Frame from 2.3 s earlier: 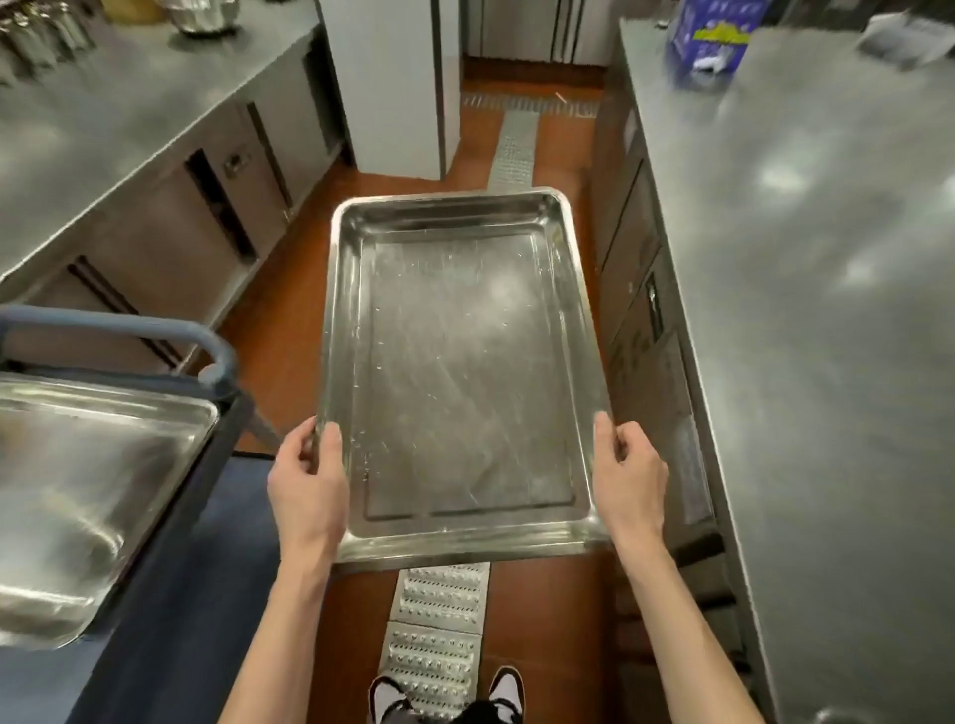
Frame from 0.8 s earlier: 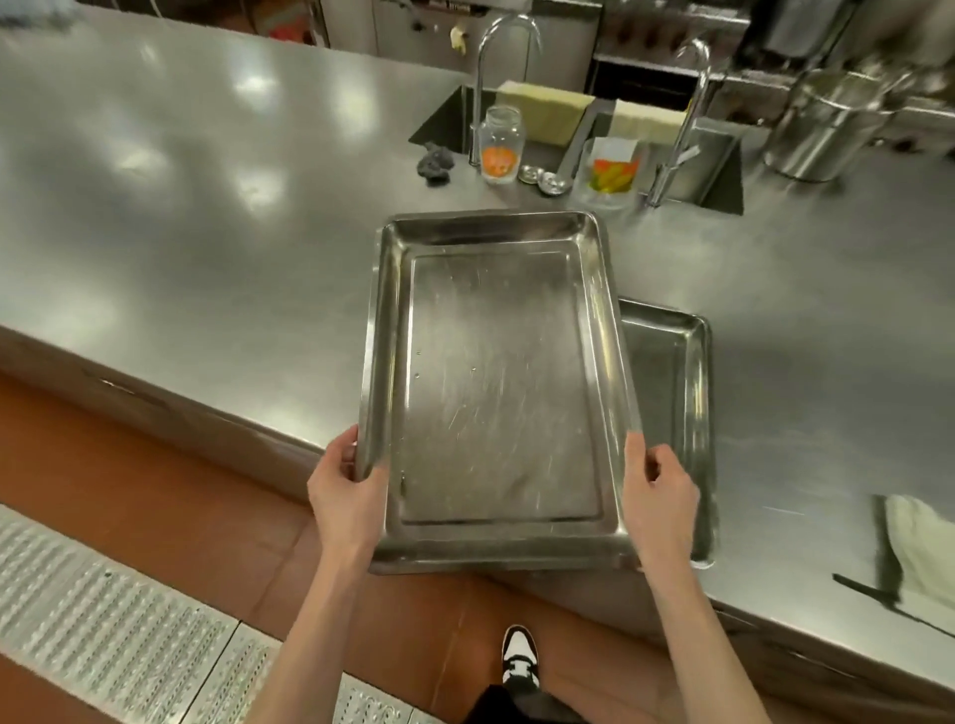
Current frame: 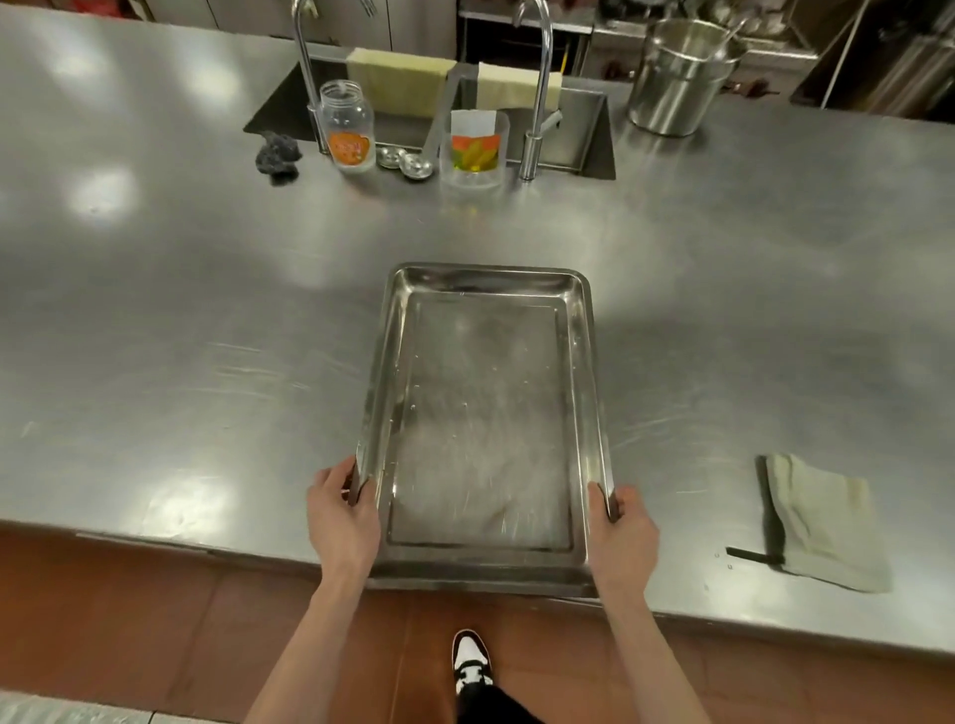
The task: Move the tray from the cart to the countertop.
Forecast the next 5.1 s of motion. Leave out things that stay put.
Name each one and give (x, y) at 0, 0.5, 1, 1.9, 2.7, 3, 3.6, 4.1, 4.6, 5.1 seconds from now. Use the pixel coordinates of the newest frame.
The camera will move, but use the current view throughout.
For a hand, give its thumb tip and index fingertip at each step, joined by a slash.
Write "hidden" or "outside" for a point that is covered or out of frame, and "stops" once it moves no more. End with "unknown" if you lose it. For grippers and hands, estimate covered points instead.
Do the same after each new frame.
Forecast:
left hand: (367, 481)/(362, 461) (384, 470)/(372, 451) (389, 473)/(381, 450) (304, 402)/(305, 369) unknown
right hand: (599, 488)/(610, 519) (600, 489)/(604, 503) (597, 494)/(605, 487) (565, 380)/(534, 345) unknown

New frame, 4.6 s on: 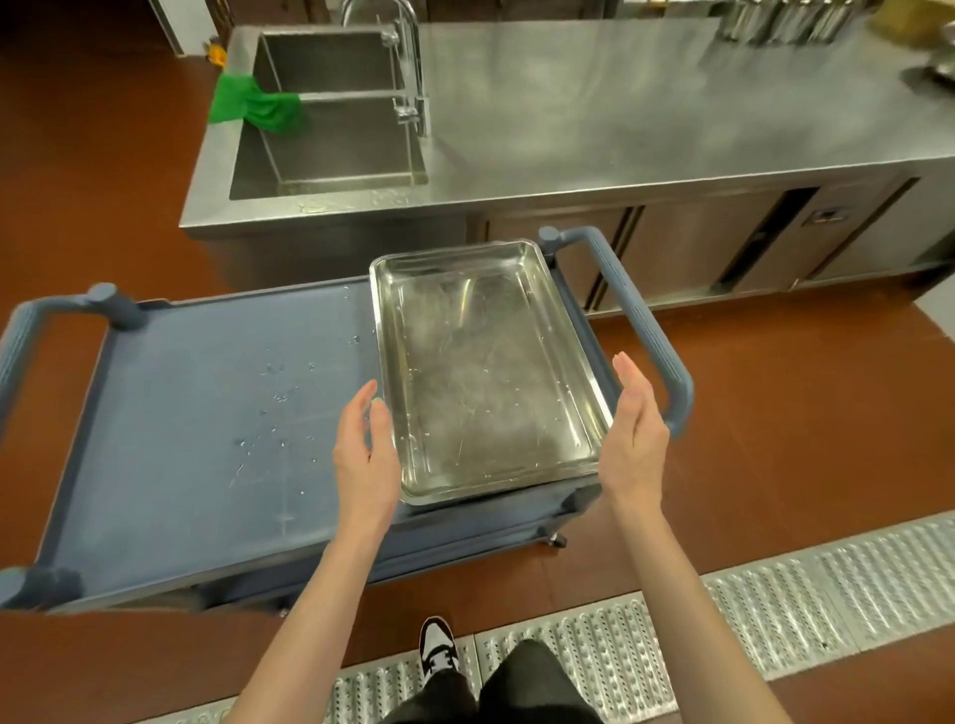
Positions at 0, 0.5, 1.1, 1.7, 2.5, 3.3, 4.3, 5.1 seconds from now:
stainless steel tray: (482, 370) (485, 365) (487, 369) (489, 350) (667, 387) outside hidden hidden
left hand: (378, 407)/(376, 384) (401, 418)/(388, 399) (387, 437)/(382, 430) (379, 384)/(384, 413) (491, 357)/(511, 381) (847, 633)/(844, 681) outside unknown
right hand: (632, 385)/(621, 359) (585, 389)/(599, 370) (584, 397)/(602, 395) (606, 368)/(606, 400) (825, 500)/(791, 543) outside unknown

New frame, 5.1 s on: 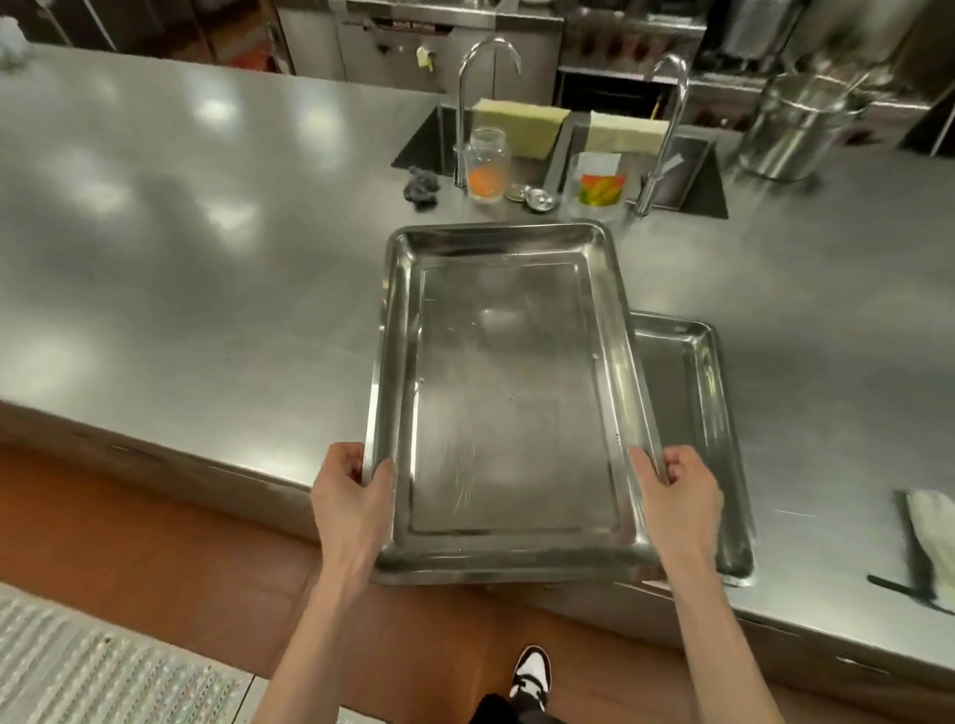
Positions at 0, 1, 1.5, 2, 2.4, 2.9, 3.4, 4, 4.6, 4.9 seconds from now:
stainless steel tray: (507, 400) (634, 424) (628, 434) (625, 434) (626, 434) (622, 431) (622, 431) (622, 431) hidden hidden
left hand: (387, 461)/(378, 455) (543, 448)/(534, 451) (543, 452)/(539, 444) (542, 456)/(531, 441) (543, 456)/(531, 442) (499, 376)/(498, 353) (256, 404)/(259, 359) outside unknown
right hand: (634, 447)/(648, 469) (751, 487)/(759, 498) (745, 496)/(754, 494) (733, 501)/(745, 494) (733, 504)/(744, 497) (743, 401)/(716, 376) (573, 323)/(518, 292) outside outside unknown

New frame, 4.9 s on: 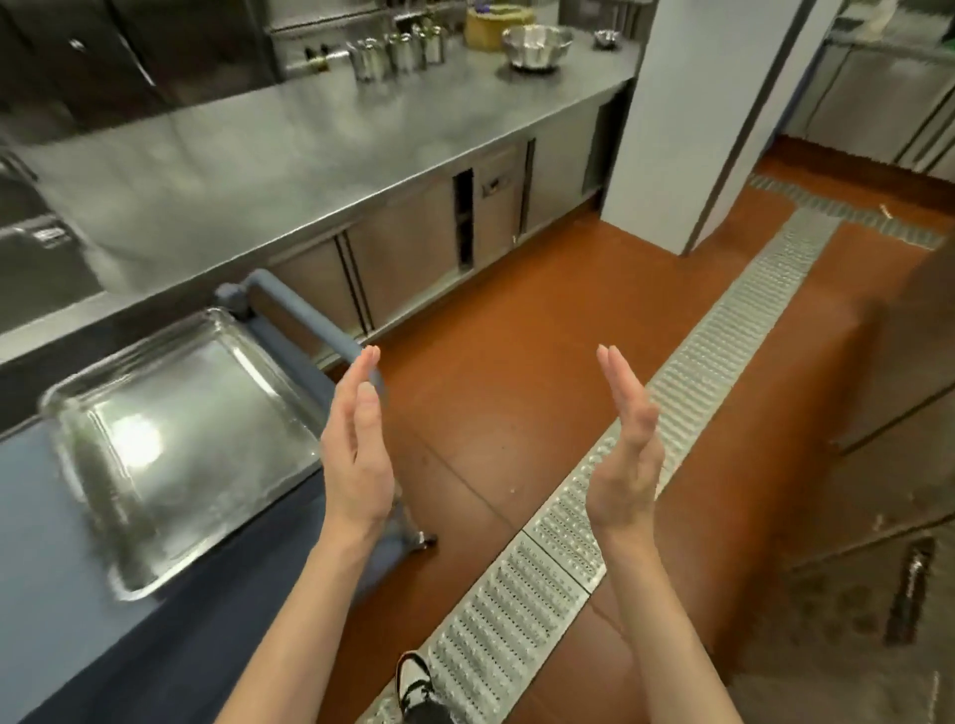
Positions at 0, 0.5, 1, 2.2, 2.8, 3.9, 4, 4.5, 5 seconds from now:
stainless steel tray: (187, 445) (187, 445) (187, 445) (170, 444) (198, 386) (591, 489) (639, 522) (885, 691) outside
left hand: (364, 389)/(373, 351) (107, 438)/(110, 405) (45, 515)/(35, 499) (80, 554)/(62, 546) (74, 485)/(78, 474) (431, 498)/(433, 475) (466, 514)/(470, 489) (650, 566)/(668, 553) (842, 674)/(864, 667)
right hand: (653, 399)/(603, 351) (372, 339)/(348, 315) (254, 380)/(249, 371) (286, 408)/(294, 407) (328, 368)/(331, 396) (788, 634)/(753, 683) (851, 693)/outside outside outside

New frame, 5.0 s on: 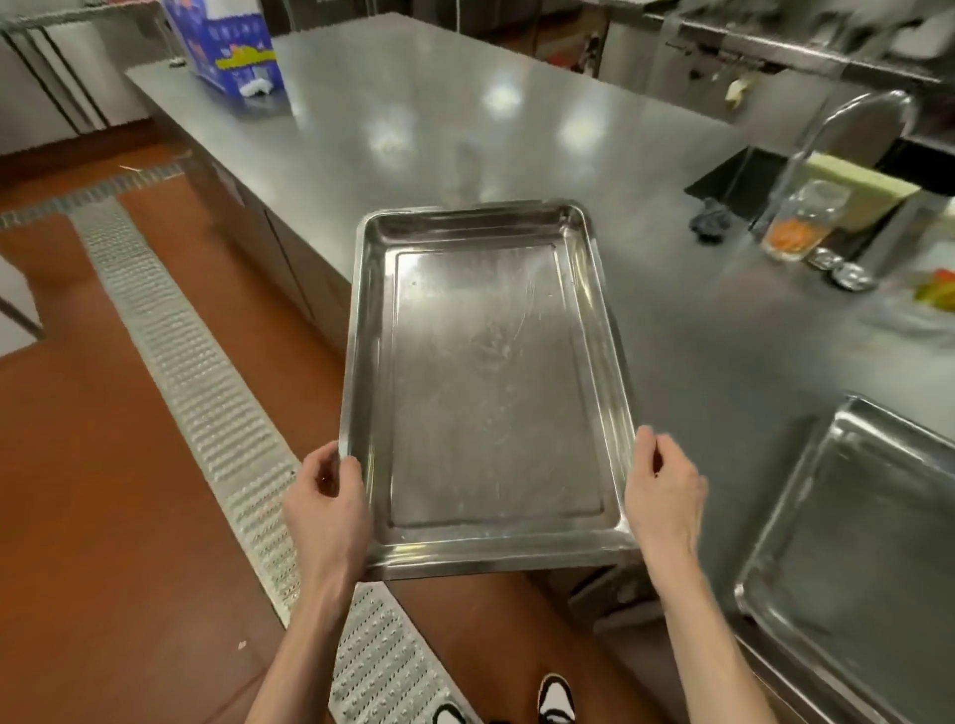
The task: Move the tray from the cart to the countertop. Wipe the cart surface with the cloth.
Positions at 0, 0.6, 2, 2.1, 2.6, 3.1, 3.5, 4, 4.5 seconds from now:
stainless steel tray: (485, 388) (679, 413) (921, 574) (906, 575) (884, 583) (873, 580) (872, 578) (863, 565) (863, 565)
left hand: (347, 458)/(350, 439) (549, 433)/(544, 417) (796, 549)/(799, 565) (789, 549)/(771, 549) (788, 553)/(768, 532) (784, 555)/(771, 531) (794, 551)/(779, 533) outside outside
right hand: (648, 429)/(644, 477) (880, 524)/(854, 572) outside outside outside outside outside outside unknown

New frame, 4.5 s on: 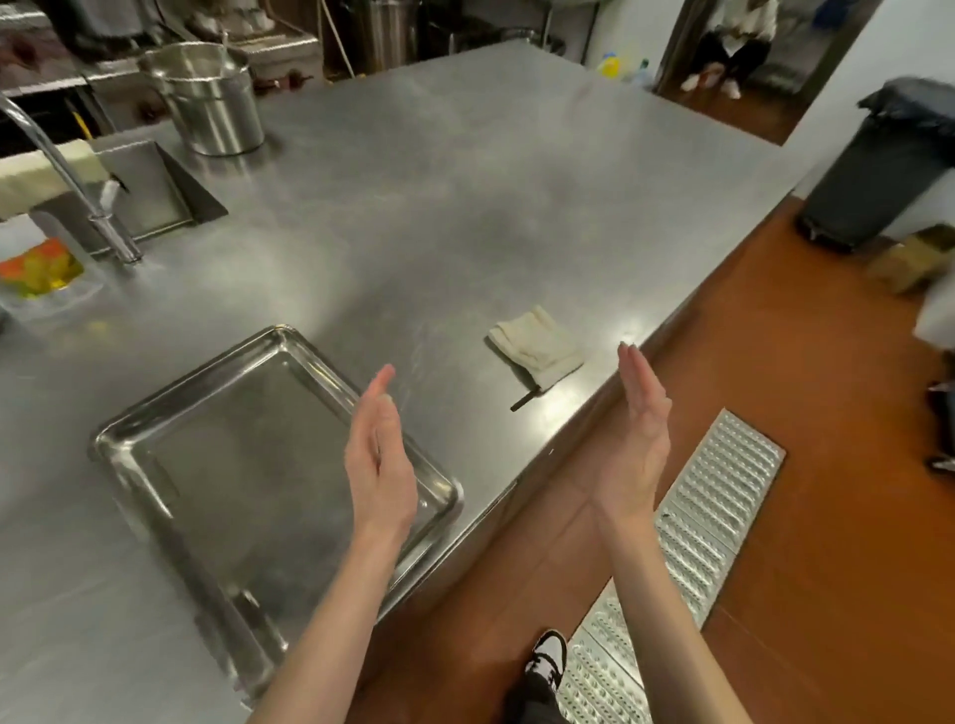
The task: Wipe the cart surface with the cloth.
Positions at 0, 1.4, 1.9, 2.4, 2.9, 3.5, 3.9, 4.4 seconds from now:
folded off-white cloth: (536, 348) (536, 348) (536, 348) (542, 345) (544, 323) (660, 258) (778, 259) outside
left hand: (387, 403)/(395, 371) (538, 260)/(525, 255) (512, 303)/(488, 311) (536, 342)/(510, 354) (530, 326)/(519, 321) (643, 241)/(623, 238) (761, 231)/(745, 223) outside
right hand: (667, 396)/(636, 350) (661, 233)/(635, 225) (584, 255)/(566, 259) (548, 317)/(550, 317) (564, 283)/(563, 291) (706, 228)/(697, 227) (844, 242)/(835, 236) outside

